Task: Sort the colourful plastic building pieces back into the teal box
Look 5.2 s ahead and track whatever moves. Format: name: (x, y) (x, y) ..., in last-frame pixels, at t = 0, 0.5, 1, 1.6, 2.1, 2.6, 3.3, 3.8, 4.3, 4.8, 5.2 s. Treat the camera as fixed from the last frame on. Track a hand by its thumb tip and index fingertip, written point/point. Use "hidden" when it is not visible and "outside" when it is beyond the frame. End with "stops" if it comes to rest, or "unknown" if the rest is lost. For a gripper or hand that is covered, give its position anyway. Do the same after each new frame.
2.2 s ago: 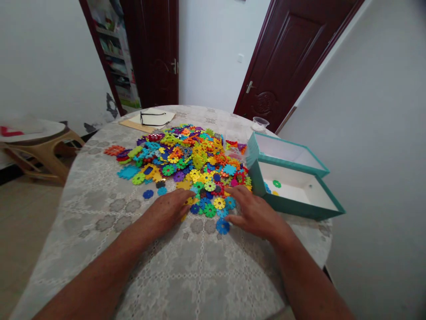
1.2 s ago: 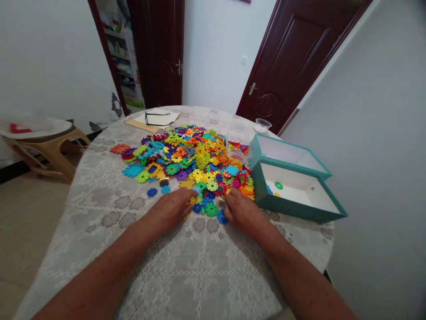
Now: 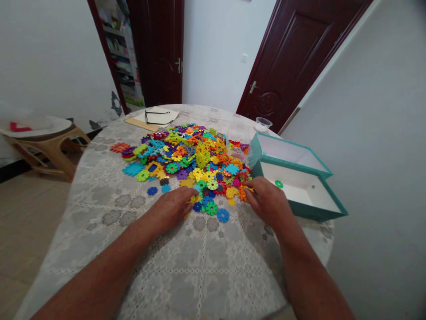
yellow gear disc: (232, 192) (232, 192) (230, 196) (279, 175) hidden hidden hidden hidden hidden hidden hidden
blue gear disc: (223, 215) (223, 215) (223, 215) (223, 215) (223, 215) (223, 215) (223, 215) (269, 178) hidden hidden hidden
right hand: (249, 187)/(246, 188) (229, 199)/(226, 189) (234, 200)/(229, 192) (280, 176)/(276, 167) (233, 209)/(234, 208) (234, 211)/(234, 209) (227, 221)/(225, 214) (263, 179)/(261, 174) (218, 209)/(215, 199) (211, 214)/(207, 201) (207, 216)/(206, 204)

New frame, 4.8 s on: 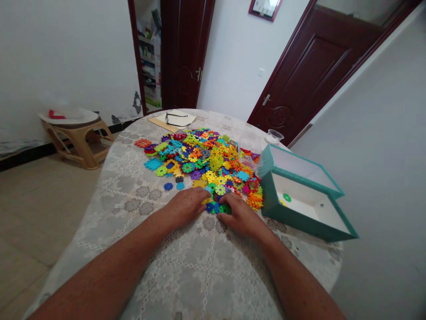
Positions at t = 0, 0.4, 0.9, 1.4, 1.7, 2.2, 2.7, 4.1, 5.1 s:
handful of green and blue discs: (222, 208) (219, 209) (219, 210) (221, 208) (279, 184) hidden hidden hidden hidden
left hand: (202, 206)/(208, 201) (207, 208)/(209, 203) (210, 210)/(208, 207) (203, 211)/(210, 204) (195, 207)/(209, 197) (191, 195)/(200, 187) (193, 195)/(205, 189) (193, 199)/(204, 193) (195, 197)/(201, 190)
right hand: (220, 215)/(218, 203) (217, 217)/(216, 205) (215, 216)/(215, 207) (221, 209)/(214, 203) (274, 186)/(273, 176) (263, 191)/(259, 182) (226, 200)/(219, 183) (207, 212)/(203, 203) (212, 208)/(213, 207)

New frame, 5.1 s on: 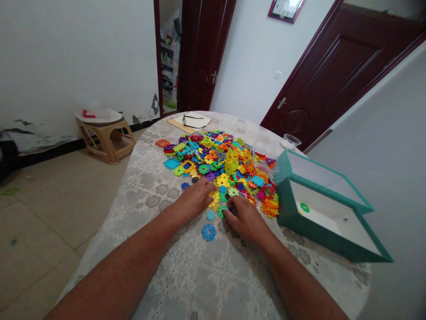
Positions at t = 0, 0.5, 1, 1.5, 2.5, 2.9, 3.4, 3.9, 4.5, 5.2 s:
handful of green and yellow discs: (223, 212) (223, 213) (228, 215) (227, 204) hidden hidden hidden hidden hidden hidden
lime green gear disc: hidden (233, 191) (233, 191) (233, 191) (233, 191) (230, 195) (292, 179) hidden hidden hidden
red square piece: hidden hidden hidden hidden (241, 197) (241, 197) (241, 197) (241, 197) (254, 187) (330, 186)
blue gear disc: (208, 232) (208, 232) (208, 232) (208, 232) (215, 207) (214, 205) (214, 202) stops
left hand: (210, 198)/(217, 191) (211, 203)/(215, 199) (216, 205)/(217, 206) (221, 206)/(221, 206) (213, 214)/(220, 208) (219, 208)/(222, 203) (214, 208)/(216, 202) stops
right hand: (227, 210)/(228, 210) (221, 217)/(222, 211) (227, 221)/(227, 217) (225, 207)/(225, 203) (262, 191)/(257, 184) (235, 198)/(229, 194) (286, 184)/(282, 179) (252, 195)/(249, 184) (260, 181)/(249, 181) (348, 181)/(333, 180)

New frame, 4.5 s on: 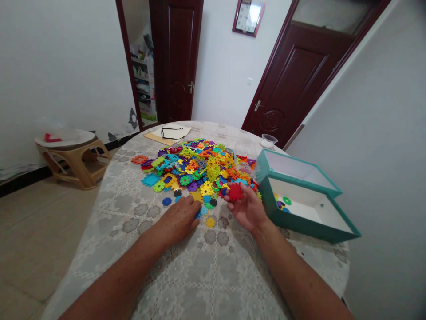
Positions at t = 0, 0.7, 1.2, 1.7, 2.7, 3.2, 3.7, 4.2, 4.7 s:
red square piece: (235, 192) (301, 179) (274, 183) (265, 180) hidden hidden hidden hidden hidden
small yellow and light blue discs: (211, 222) (211, 222) (211, 222) (211, 222) (206, 219) (205, 213) (209, 209) (280, 188) hidden
blue gear disc: (198, 214) (197, 214) (197, 213) (197, 212) (193, 208) (192, 206) (205, 213) (283, 188) hidden
left hand: (196, 220)/(200, 214) (197, 219)/(200, 213) (194, 219)/(198, 214) (194, 218)/(200, 214) (188, 212)/(193, 206) (189, 209)/(191, 209) (202, 214)/(206, 210) (151, 205)/(151, 193) (162, 208)/(164, 199)
right hand: (240, 184)/(230, 186) (314, 172)/(303, 173) (275, 180)/(271, 178) (266, 184)/(264, 182) (209, 222)/(206, 219) (207, 216)/(208, 213) (207, 215)/(208, 214) (280, 187)/(279, 182) (237, 196)/(234, 195)

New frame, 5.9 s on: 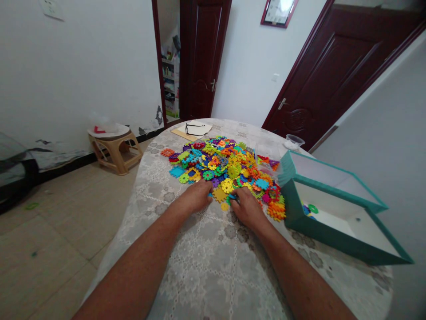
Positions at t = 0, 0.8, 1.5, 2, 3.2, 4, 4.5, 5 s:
small green and black discs: (232, 198) (235, 204) (235, 205) (235, 208) (316, 195) hidden hidden hidden
small blue and black discs: (210, 195) (202, 200) (219, 206) (215, 207) hidden hidden hidden hidden
left hand: (209, 199)/(213, 195) (200, 207)/(204, 202) (218, 212)/(223, 209) (212, 212)/(219, 208) (219, 203)/(225, 193) (214, 199)/(229, 185) (217, 191)/(222, 183) (216, 195)/(222, 191)
right hand: (233, 200)/(232, 196) (236, 208)/(231, 201) (237, 211)/(235, 206) (238, 213)/(233, 204) (315, 196)/(313, 192) (262, 208)/(254, 200) (256, 212)/(250, 205) (234, 204)/(235, 205)

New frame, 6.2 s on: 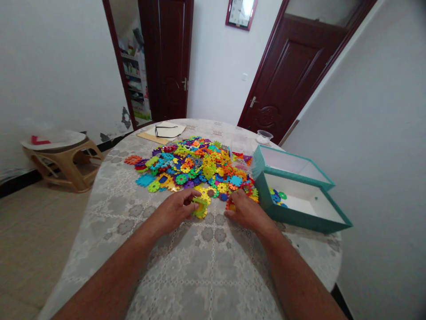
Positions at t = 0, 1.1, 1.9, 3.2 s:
orange and yellow square piece: (231, 206) (207, 208) (280, 155) hidden
yellow-green square piece: (199, 207) (200, 202) (279, 153) hidden
right hand: (228, 212)/(230, 202) (201, 214)/(202, 205) (280, 155)/(282, 148) (205, 199)/(207, 186)

